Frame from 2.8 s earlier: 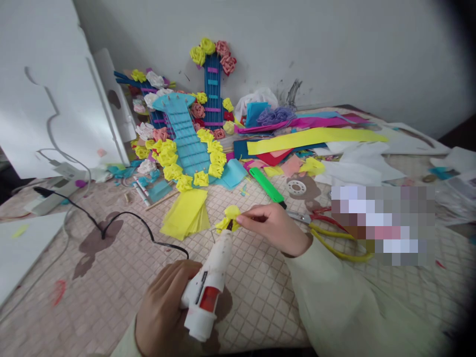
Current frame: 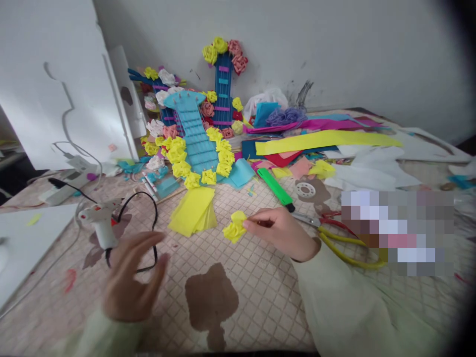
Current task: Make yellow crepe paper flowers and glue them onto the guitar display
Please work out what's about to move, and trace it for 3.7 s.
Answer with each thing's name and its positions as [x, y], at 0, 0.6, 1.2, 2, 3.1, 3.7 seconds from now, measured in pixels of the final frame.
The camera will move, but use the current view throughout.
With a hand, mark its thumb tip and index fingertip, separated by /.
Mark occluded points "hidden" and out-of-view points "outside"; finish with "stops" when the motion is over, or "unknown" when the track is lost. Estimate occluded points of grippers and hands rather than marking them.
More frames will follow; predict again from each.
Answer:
yellow crepe paper flower: [235, 227] [234, 231] [233, 237] [233, 209] [242, 240] [242, 240]
thin wooden stick: hidden hidden [255, 234] [261, 206] [254, 223] hidden
left hand: [181, 257]/[179, 233] [239, 245]/[235, 228] [238, 247]/[239, 234] [235, 216]/[232, 210] [243, 223]/[244, 236] [246, 232]/[250, 230]
right hand: [245, 224]/[246, 233] [243, 230]/[242, 232] [242, 237]/[243, 236] [268, 208]/[264, 209] [251, 224]/[238, 226] [245, 226]/[242, 224]

